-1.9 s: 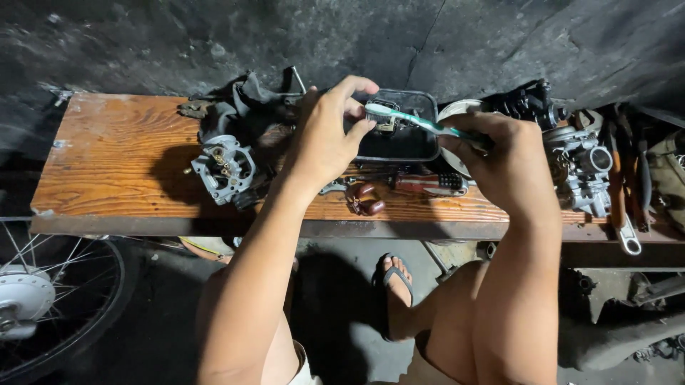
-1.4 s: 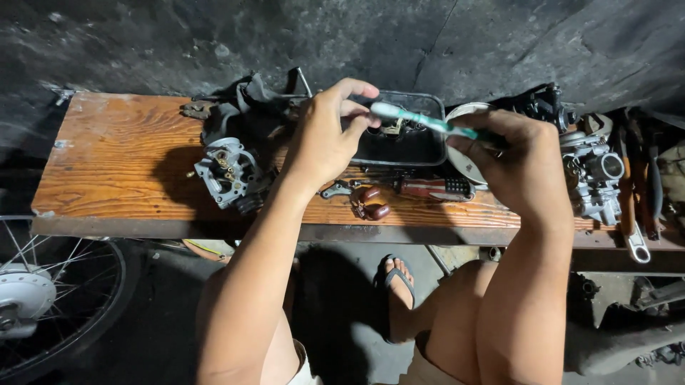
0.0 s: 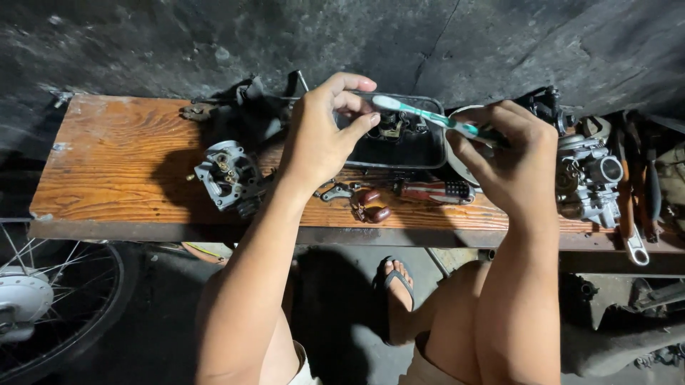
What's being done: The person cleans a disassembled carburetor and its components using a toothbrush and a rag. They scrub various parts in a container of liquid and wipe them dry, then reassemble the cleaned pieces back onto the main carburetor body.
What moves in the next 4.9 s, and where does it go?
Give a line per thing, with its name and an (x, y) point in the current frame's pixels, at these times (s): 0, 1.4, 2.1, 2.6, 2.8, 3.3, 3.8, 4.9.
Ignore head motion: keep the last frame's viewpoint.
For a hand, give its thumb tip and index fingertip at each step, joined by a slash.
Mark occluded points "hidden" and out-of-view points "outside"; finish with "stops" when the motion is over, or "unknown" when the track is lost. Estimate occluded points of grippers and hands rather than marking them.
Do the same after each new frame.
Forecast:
green and white toothbrush: (437, 119) (438, 122) (434, 118) (444, 126) (417, 152) (453, 152) stops
gray rag: (242, 113) (242, 113) (242, 113) (242, 113) (242, 113) (242, 113) (242, 113) (254, 97)
tiny metal carburetor valve needle: (372, 109) (374, 109) (371, 109) (362, 97) (371, 104) (372, 117) (361, 123) hidden
left hand: (374, 122)/(373, 89) (377, 121)/(377, 93) (376, 122)/(379, 92) (360, 105)/(363, 80) (366, 110)/(375, 95) (371, 123)/(374, 99) (356, 126)/(366, 110) (270, 91)/(247, 93)
right hand: (450, 140)/(458, 120) (452, 141)/(460, 125) (447, 135)/(454, 115) (460, 147)/(466, 126) (446, 167)/(430, 142) (388, 132)/(388, 113) (370, 135)/(370, 124) (346, 135)/(343, 125)

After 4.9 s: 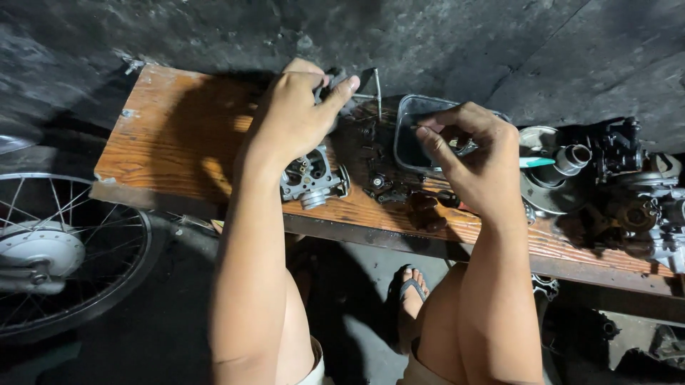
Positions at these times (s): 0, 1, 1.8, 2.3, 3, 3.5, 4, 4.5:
gray rag: (330, 88) (473, 91) (500, 230) (483, 216) (459, 205) (461, 222) (459, 196) (494, 183)
tiny metal carburetor valve needle: hidden hidden hidden hidden hidden (492, 174) (487, 171) (494, 188)
left hand: (352, 84)/(322, 83) (476, 210)/(418, 34) (502, 195)/(519, 189) (483, 196)/(509, 174) (467, 183)/(483, 176) (479, 185)/(501, 181) (482, 176)/(482, 172) (492, 189)/(492, 190)
right hand: (424, 137)/(423, 127) (492, 133)/(489, 105) (518, 204)/(518, 205) (506, 184)/(509, 181) (492, 185)/(495, 183) (498, 179)/(500, 175) (467, 193)/(475, 176) (495, 185)/(498, 169)

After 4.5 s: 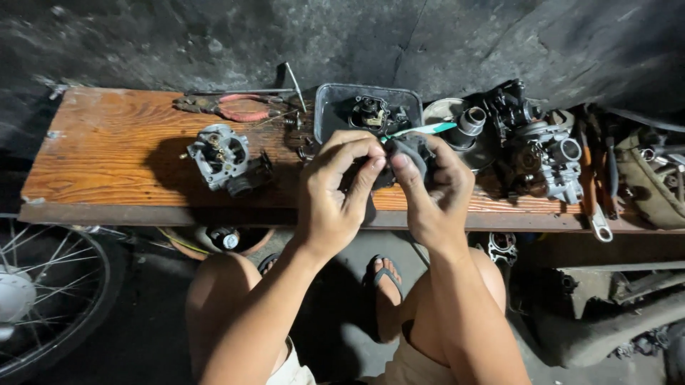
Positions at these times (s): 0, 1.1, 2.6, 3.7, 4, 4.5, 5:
gray rag: (402, 158) (320, 123) (232, 107) (232, 107) (232, 107) (248, 94) (225, 100)
reddish-brown carburetor float: (343, 191) (343, 191) (343, 191) (406, 152) (408, 142) (359, 133) (337, 141)
tiny metal carburetor valve needle: (385, 157) (302, 150) (346, 160) (372, 193) hidden hidden hidden
left hand: (382, 158)/(385, 160) (296, 153)/(300, 150) (340, 162)/(340, 160) (367, 198)/(367, 196) (359, 182)/(367, 168) (260, 93)/(235, 97) (205, 94)/(198, 82)
right hand: (394, 157)/(397, 143) (316, 141)/(323, 127) (354, 175)/(355, 156) (403, 169)/(415, 155) (402, 157)/(414, 140) (368, 150)/(374, 134) (348, 153)/(354, 141)

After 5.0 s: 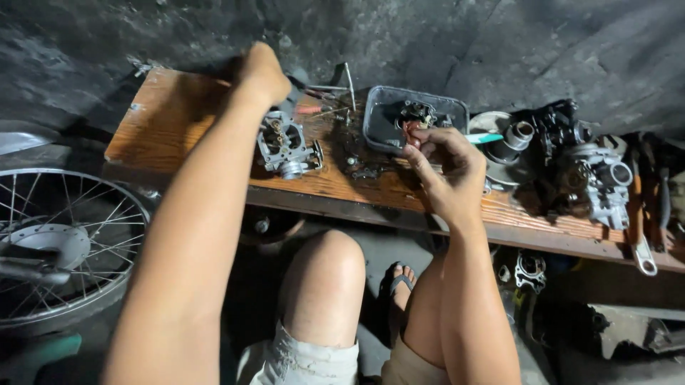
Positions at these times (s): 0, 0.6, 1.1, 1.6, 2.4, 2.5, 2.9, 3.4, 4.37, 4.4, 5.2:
gray rag: (289, 92) (399, 171) (431, 207) (434, 205) (418, 197) (419, 207) (435, 222) (431, 212) (413, 232) (414, 232) (449, 223)
reddish-brown carburetor float: (413, 135) (440, 178) (470, 220) (480, 209) (445, 196) (463, 201) (466, 207) (469, 213) (434, 222) (435, 223) (421, 208)
left hand: (274, 84)/(269, 72) (376, 176)/(410, 136) (437, 207)/(437, 189) (438, 198)/(440, 175) (442, 160)/(438, 170) (422, 168)/(431, 166) (459, 224)/(461, 210) (441, 211)/(434, 203) (465, 243)/(438, 187) (464, 240)/(434, 181) (432, 214)/(430, 186)
right hand: (408, 152)/(415, 140) (423, 200)/(430, 182) (448, 242)/(456, 227) (460, 230)/(496, 180) (425, 223)/(455, 174) (425, 226)/(462, 174) (432, 224)/(468, 184) (436, 223)/(478, 189) (437, 230)/(468, 197) (439, 231)/(466, 198) (480, 213)/(475, 200)

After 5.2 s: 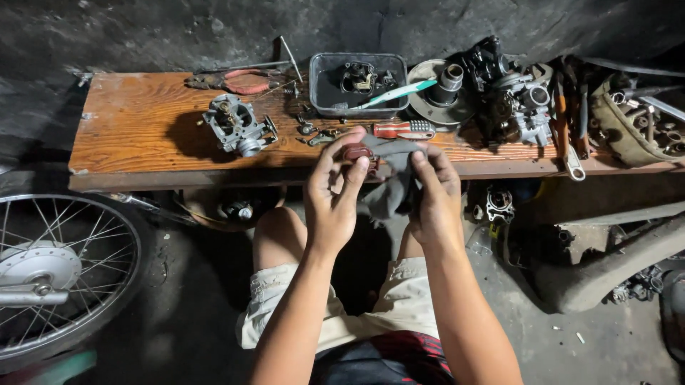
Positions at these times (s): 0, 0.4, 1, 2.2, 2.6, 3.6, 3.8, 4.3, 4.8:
gray rag: (394, 171) (393, 176) (394, 174) (417, 176) (421, 165) (406, 156) (387, 166) (397, 162) (397, 173)
reddish-brown carburetor float: (359, 157) (373, 173) (372, 165) (393, 164) (389, 157) (378, 160) (368, 164) (371, 158) (381, 170)
left hand: (368, 160)/(363, 135) (382, 179)/(383, 137) (380, 173)/(371, 150) (404, 185)/(390, 147) (387, 163)/(388, 141) (378, 182)/(370, 148) (378, 183)/(369, 148) (376, 176)/(367, 146) (385, 187)/(381, 165)
right hand: (417, 155)/(411, 145) (379, 173)/(384, 160) (381, 163)/(386, 149) (406, 156)/(418, 147) (425, 150)/(430, 140) (410, 138)/(411, 117) (368, 173)/(381, 147) (398, 143)/(401, 135) (377, 177)/(393, 152)

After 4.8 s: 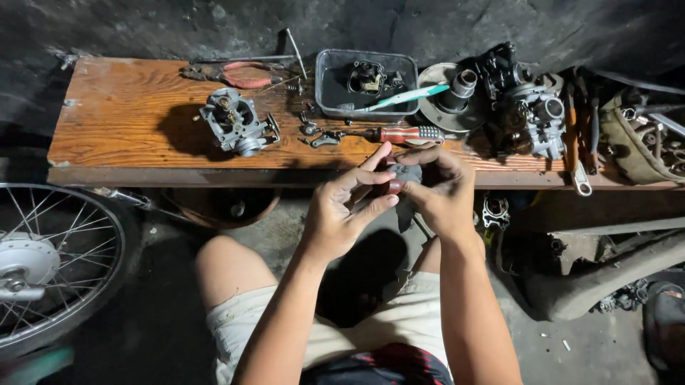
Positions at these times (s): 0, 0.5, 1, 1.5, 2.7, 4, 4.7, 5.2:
gray rag: (407, 184) (422, 165) (406, 180) (415, 169) (391, 175) (379, 166) (362, 181) (394, 115)
reddish-brown carburetor float: (392, 182) (387, 181) (375, 180) (389, 171) (366, 178) (358, 170) (346, 139) (337, 137)
left hand: (397, 202)/(394, 178) (401, 205)/(386, 160) (392, 202)/(383, 139) (383, 187)/(375, 165) (370, 185)/(364, 176) (359, 175)/(355, 166) (338, 146)/(330, 142) (325, 145)/(318, 135)
right hand: (386, 187)/(404, 162) (411, 153)/(416, 143) (383, 176)/(395, 158) (408, 163)/(424, 142) (373, 181)/(375, 170) (378, 171)/(368, 159) (358, 196)/(366, 151) (404, 94)/(391, 78)

